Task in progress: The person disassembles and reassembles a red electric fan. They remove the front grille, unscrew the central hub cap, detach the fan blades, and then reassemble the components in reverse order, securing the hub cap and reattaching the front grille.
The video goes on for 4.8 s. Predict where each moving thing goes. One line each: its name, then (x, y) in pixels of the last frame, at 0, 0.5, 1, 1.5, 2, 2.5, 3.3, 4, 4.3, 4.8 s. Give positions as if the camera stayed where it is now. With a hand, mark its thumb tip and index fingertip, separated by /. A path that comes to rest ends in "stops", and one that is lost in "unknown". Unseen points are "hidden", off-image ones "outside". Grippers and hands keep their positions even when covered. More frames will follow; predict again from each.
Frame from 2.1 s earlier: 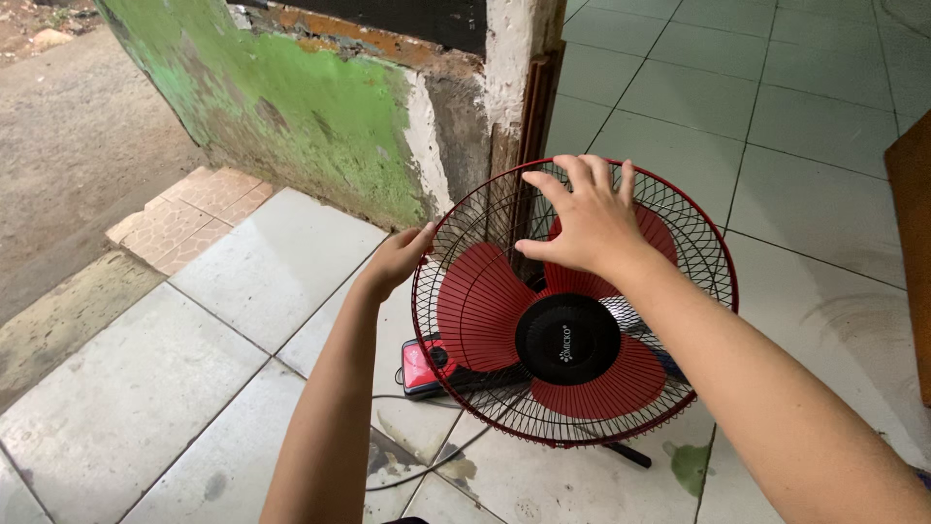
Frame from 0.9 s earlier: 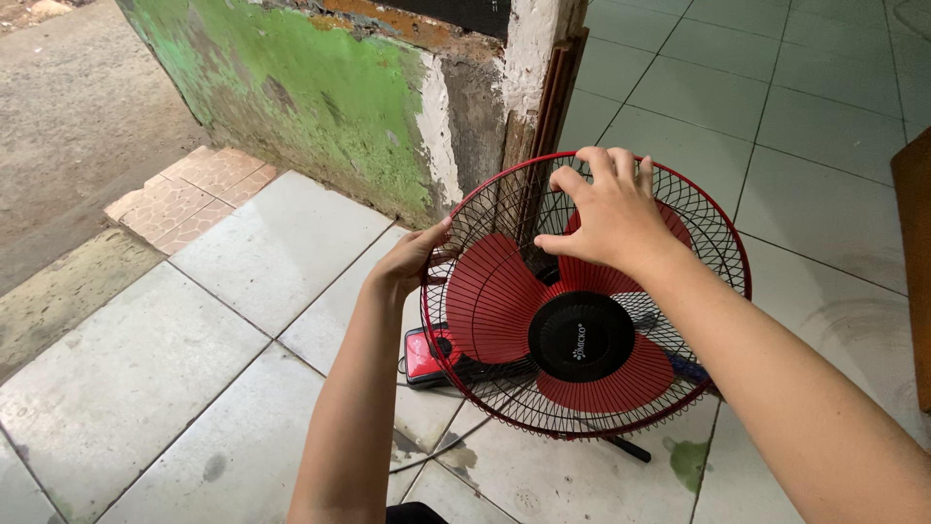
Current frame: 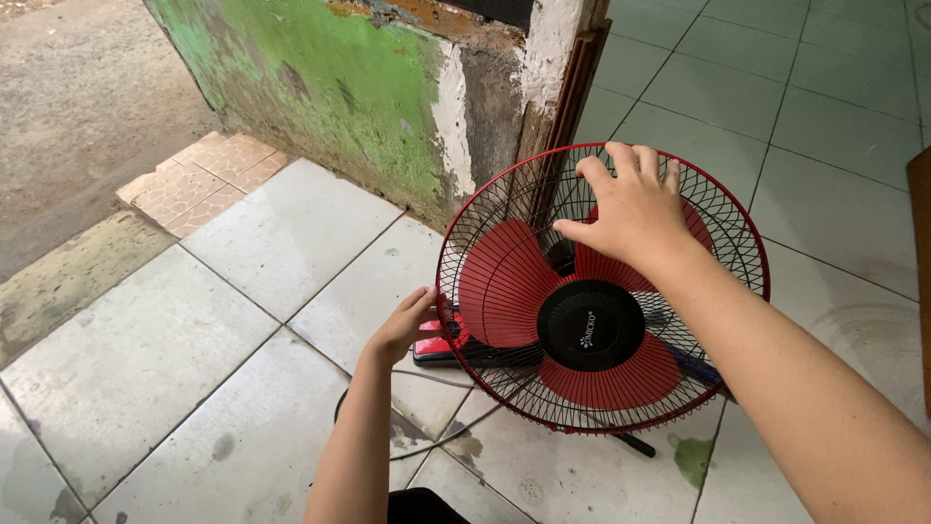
black wire front grille: (594, 311) (594, 310) (592, 312) (589, 312) (589, 316) (585, 309) (600, 316) (612, 293) (594, 303) (582, 295)
left hand: (433, 288)/(448, 297) (437, 296)/(449, 303) (434, 290)/(447, 296) (432, 287)/(447, 291) (430, 282)/(447, 288) (433, 283)/(444, 289) (441, 288)/(456, 290) (438, 290)/(451, 296) (431, 291)/(445, 294) (463, 366)/(471, 360)
right hand: (562, 232)/(585, 169) (561, 233)/(583, 168) (558, 236)/(580, 171) (558, 235)/(586, 175) (560, 236)/(589, 176) (538, 218)/(574, 147) (478, 208)/(495, 199) (448, 251)/(456, 223) (450, 304)/(443, 270) (584, 420)/(560, 391)

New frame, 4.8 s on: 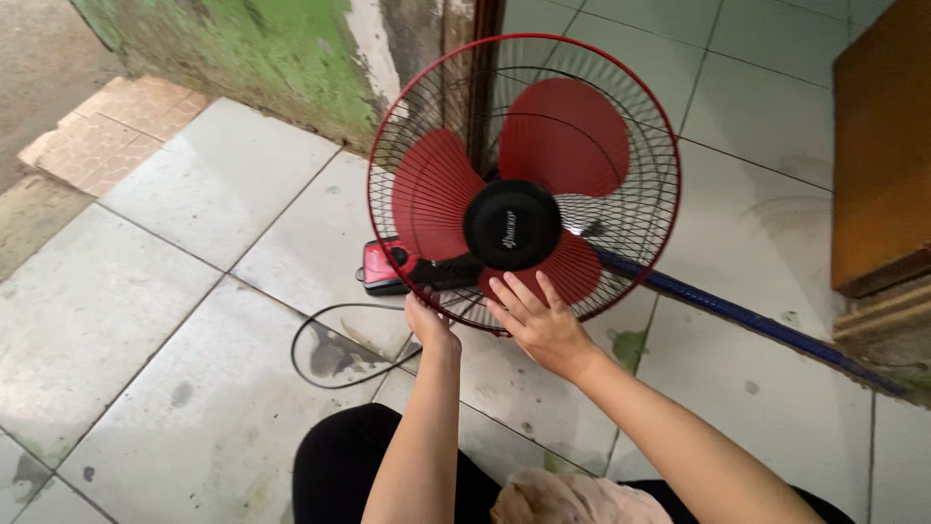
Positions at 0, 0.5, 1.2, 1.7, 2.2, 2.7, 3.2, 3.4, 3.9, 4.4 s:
left hand: (412, 296)/(420, 290) (477, 335)/(476, 320) (501, 349)/(493, 330) (505, 341)/(498, 331) (508, 338)/(511, 335) stops
right hand: (518, 325)/(494, 301) (577, 368)/(578, 336) (574, 349)/(566, 334) (578, 348)/(570, 332) (574, 348)/(567, 334) (563, 348)/(568, 337) (564, 337)/(569, 340) (561, 350)/(566, 335) (563, 342)/(568, 336) (567, 348)/(567, 336)

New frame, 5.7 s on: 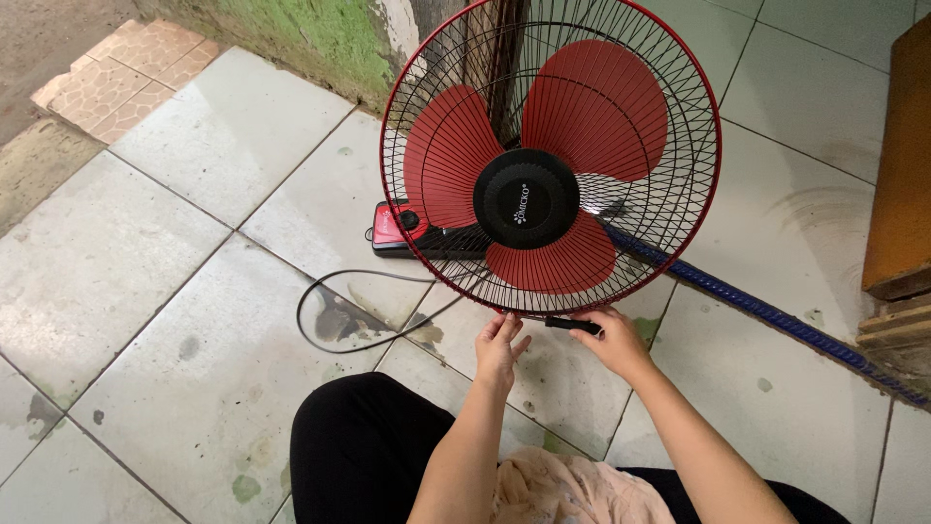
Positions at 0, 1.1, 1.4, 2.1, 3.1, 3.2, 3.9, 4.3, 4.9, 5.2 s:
black-handled screwdriver: (563, 323) (562, 325) (566, 332) (600, 326) stops
left hand: (509, 315)/(515, 314) (509, 314)/(514, 313) (510, 319)/(514, 317) (661, 289)/(666, 279) (695, 137)/(691, 114) (692, 136)/(687, 114) (685, 145)/(686, 126) (687, 137)/(689, 114) (683, 137)/(692, 113) (693, 126)/(693, 106)
right hand: (573, 333)/(580, 320) (572, 334)/(576, 326) (577, 339)/(576, 332) (694, 241)/(695, 229) (715, 143)/(704, 142) (712, 144)/(700, 144) (701, 147)/(681, 144) (707, 127)/(704, 123) (708, 106)/(701, 111) (711, 99)/(703, 103)

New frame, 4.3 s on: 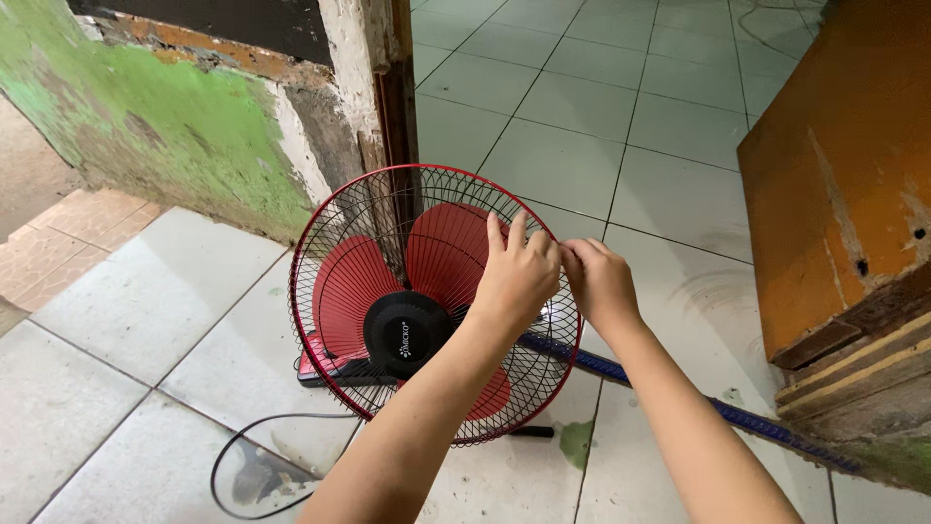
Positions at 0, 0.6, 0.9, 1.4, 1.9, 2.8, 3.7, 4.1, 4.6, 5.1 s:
black wire front grille: (415, 322) (414, 325) (413, 327) (428, 327) (422, 329) (416, 344) (820, 366) (916, 490) outside outside
red electric fan: (413, 316) (413, 319) (413, 319) (431, 318) (424, 318) (439, 324) stops
left hand: (542, 263)/(541, 244) (538, 263)/(541, 244) (542, 255)/(539, 239) (480, 206)/(480, 180) (324, 230)/(319, 215) (328, 221)/(309, 206) (680, 255)/(622, 189) (795, 375)/(736, 315) (757, 467)/(723, 422) (719, 476)/(693, 442)
right hand: (562, 251)/(563, 246) (561, 234)/(561, 236) (562, 228)/(561, 230) (568, 232)/(563, 232) (578, 230)/(571, 231) (545, 350)/(581, 312) outside outside outside outside

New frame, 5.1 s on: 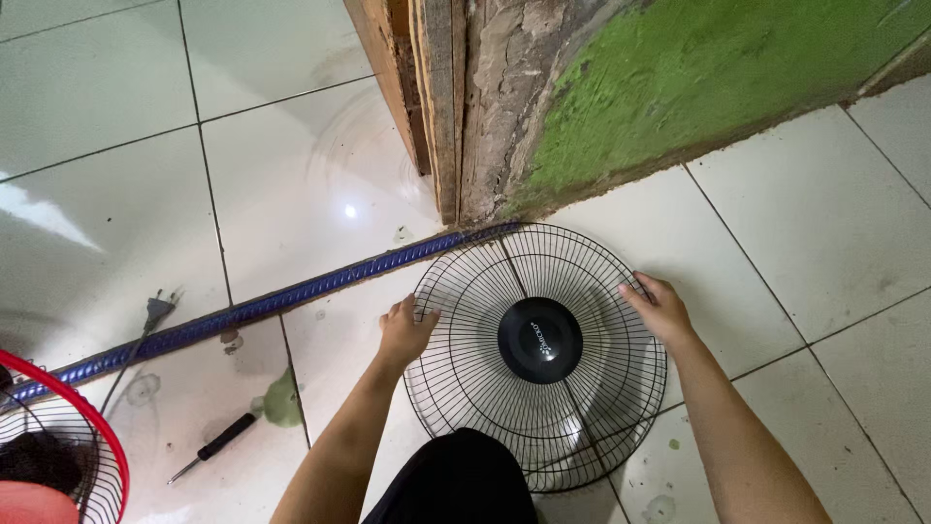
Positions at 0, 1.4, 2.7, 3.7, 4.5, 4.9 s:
black wire front grille: (540, 346) (261, 487) stops
red electric fan: (36, 458) (36, 458) (58, 395) (27, 424) (10, 438) (12, 441)
left hand: (437, 313)/(411, 296) (91, 433)/(50, 396) outside outside outside outside
right hand: (618, 286)/(638, 276) (204, 350)/(199, 301) outside outside outside outside

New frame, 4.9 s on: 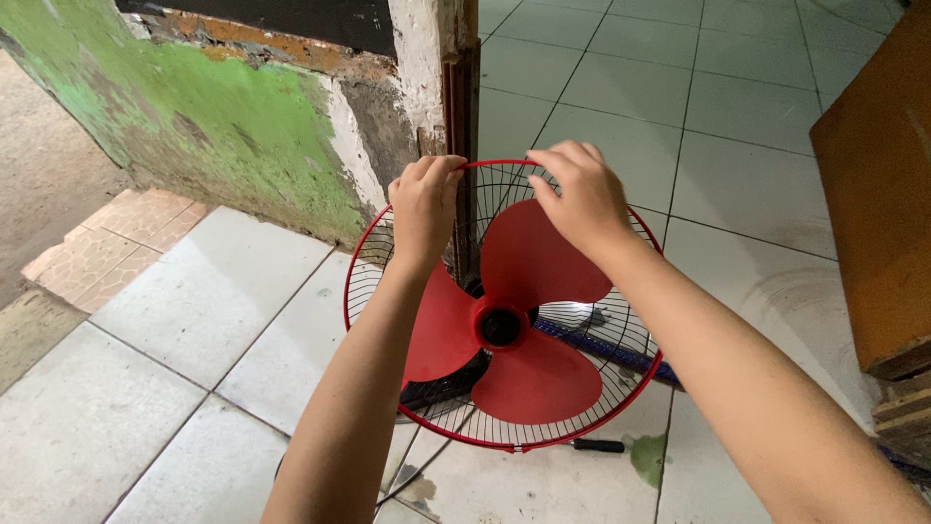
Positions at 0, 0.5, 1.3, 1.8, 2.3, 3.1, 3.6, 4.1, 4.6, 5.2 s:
left hand: (458, 169)/(462, 160) (460, 175)/(462, 165) (445, 180)/(447, 157) (360, 254)/(357, 247) (359, 259)/(356, 245) (640, 355)/(638, 304) (606, 366)/(631, 305) (605, 367)/(630, 306) (601, 360)/(615, 300) (599, 362)/(607, 301)
right hand: (537, 177)/(534, 158) (520, 170)/(508, 163) (526, 163)/(513, 158) (526, 165)/(509, 159) (594, 196)/(614, 156) (672, 283)/(668, 272) (672, 286)/(674, 281) (667, 294)/(671, 285) (641, 376)/(643, 358) (639, 370)/(651, 371)

